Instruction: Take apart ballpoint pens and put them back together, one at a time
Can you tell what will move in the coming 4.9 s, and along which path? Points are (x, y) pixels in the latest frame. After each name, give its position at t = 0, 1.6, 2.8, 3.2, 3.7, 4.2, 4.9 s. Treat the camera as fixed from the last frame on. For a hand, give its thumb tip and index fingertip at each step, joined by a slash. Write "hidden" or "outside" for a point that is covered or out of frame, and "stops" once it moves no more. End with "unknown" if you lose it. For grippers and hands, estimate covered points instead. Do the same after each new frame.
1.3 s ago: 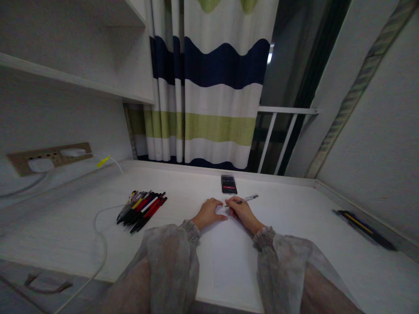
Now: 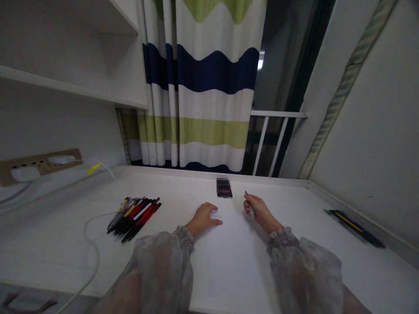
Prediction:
gray ballpoint pen: (250, 206) hidden (350, 231) stops
red pen barrel: (149, 214) (149, 214) (149, 214) (139, 218) (162, 215) (223, 217) (247, 210)
black pen grip section: (133, 235) (133, 235) (133, 235) (141, 230) (152, 225) (211, 212) (230, 210)
left hand: (221, 223)/(218, 210) (220, 223)/(218, 211) (168, 201)/(169, 199) (155, 202)/(154, 203) (181, 196)/(182, 196) (246, 230)/(246, 228) (224, 214)/(224, 213)
right hand: (243, 196)/(242, 196) (337, 219)/(332, 224) (262, 199)/(260, 201) (246, 217)/(243, 220) (244, 218)/(241, 220) (237, 235)/(230, 221) (253, 205)/(252, 210)

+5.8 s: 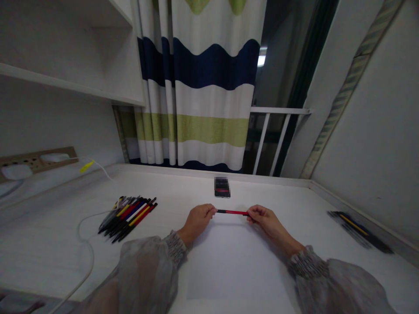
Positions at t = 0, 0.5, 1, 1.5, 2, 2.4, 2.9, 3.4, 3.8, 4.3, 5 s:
red pen barrel: (238, 213) (239, 213) (239, 215) (238, 214) (238, 212) (239, 213) (240, 214) (245, 218) (258, 214) (260, 215) (264, 219)
black pen grip section: (221, 211) (221, 211) (221, 212) (221, 212) (221, 211) (221, 211) (220, 211) (220, 212) (221, 213) (221, 212) (213, 225)
right hand: (247, 211)/(249, 213) (248, 206)/(247, 217) (246, 211)/(247, 216) (246, 214)/(249, 215) (247, 214)/(249, 212) (247, 212)/(249, 214) (247, 213)/(250, 213) (246, 216)/(248, 215) (260, 212)/(259, 208) (260, 210)/(260, 207) (269, 220)/(265, 217)

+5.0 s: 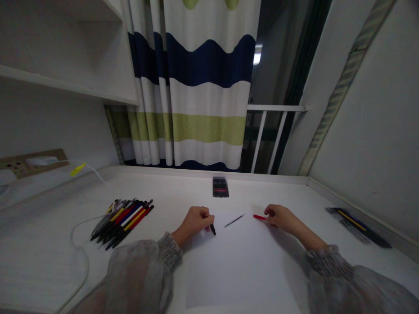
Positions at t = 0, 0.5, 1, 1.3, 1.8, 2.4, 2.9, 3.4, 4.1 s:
red pen barrel: (264, 219) (267, 225) hidden hidden hidden (270, 226) (270, 226) (270, 229) (269, 234)
black pen grip section: (212, 228) (212, 237) (211, 236) stops
thin pen ink refill: (234, 221) (234, 221) (234, 221) (234, 222) (241, 210) (234, 226) (235, 231) stops
small metal pen spring: (226, 226) (226, 226) (224, 222) (223, 220) (221, 216) hidden hidden (223, 232) (223, 232)
left hand: (213, 217)/(208, 224) (216, 222)/(211, 229) (227, 228)/(225, 225) (224, 225)/(223, 226) (218, 218)/(219, 220) (224, 237)/(226, 237) (224, 231)/(224, 231) (206, 214)/(206, 217) (206, 219)/(204, 221)
right hand: (268, 219)/(264, 217) (266, 220)/(262, 218) (246, 217)/(240, 217) (246, 219)/(241, 220) (251, 215)/(247, 216) (234, 236)/(231, 241) (243, 222)/(241, 224) (258, 216)/(259, 220) (266, 229)/(268, 233)

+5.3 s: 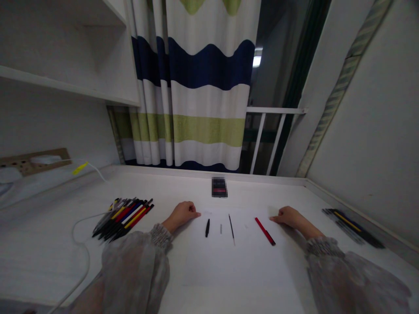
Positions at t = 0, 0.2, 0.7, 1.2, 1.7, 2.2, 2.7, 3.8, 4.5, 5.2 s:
black pen grip section: (208, 228) (208, 228) (208, 228) (208, 228) (208, 228) (208, 228) (208, 228) (208, 228) (208, 228) (207, 204)
thin pen ink refill: (232, 229) (232, 229) (232, 229) (232, 226) (232, 224) (233, 223) (223, 221) (223, 221) (226, 220) (222, 219)
small metal pen spring: (221, 229) (221, 229) (221, 229) hidden hidden hidden (216, 211) stops
left hand: (200, 215)/(195, 215) (200, 213)/(195, 215) (223, 225)/(218, 226) (224, 230)/(224, 231) (217, 213)/(220, 211) (217, 205)/(212, 208) (212, 202)/(211, 205) (216, 204)/(214, 207) (222, 214)/(220, 209) (209, 198)/(208, 206)
right hand: (270, 218)/(279, 223) (271, 215)/(279, 222) (241, 221)/(240, 225) (236, 231)/(236, 232) (240, 230)/(237, 230) (239, 229)/(237, 228) (231, 231)/(228, 230) (230, 230)/(225, 228) (230, 226)/(228, 227) (230, 230)/(227, 230)

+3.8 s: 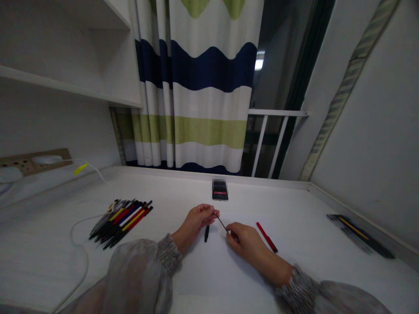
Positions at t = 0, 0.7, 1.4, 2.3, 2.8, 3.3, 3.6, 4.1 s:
black pen grip section: (207, 233) (207, 233) (206, 208) (207, 208) (209, 207) (222, 223) (221, 227) (214, 217)
thin pen ink refill: (223, 226) (226, 225) (222, 223) (222, 224) (223, 223) (230, 222) (230, 226) (223, 212)
left hand: (216, 208)/(213, 211) (222, 218)/(220, 213) (208, 201)/(208, 209) (207, 201)/(207, 208) (209, 201)/(208, 207) (220, 222)/(217, 222) (222, 232)/(227, 229) (217, 216)/(221, 222)
right hand: (230, 235)/(225, 232) (230, 231)/(228, 232) (230, 235)/(227, 235) (231, 233)/(226, 235) (231, 231)/(226, 232) (235, 223)/(231, 226) (236, 226)/(230, 229) (249, 207)/(247, 210)

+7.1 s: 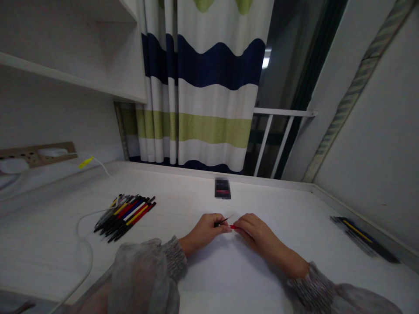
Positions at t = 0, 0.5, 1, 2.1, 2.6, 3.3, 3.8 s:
red pen barrel: (240, 229) (241, 227) (244, 221) (237, 229) stops
black pen grip section: (217, 224) (218, 224) (218, 223) (224, 227) stops
right hand: (238, 229)/(234, 230) (238, 228)/(234, 228) (241, 222)/(237, 219) (236, 229)/(233, 231) (238, 232)/(235, 231) (236, 231)/(235, 233) (235, 232)/(233, 228)

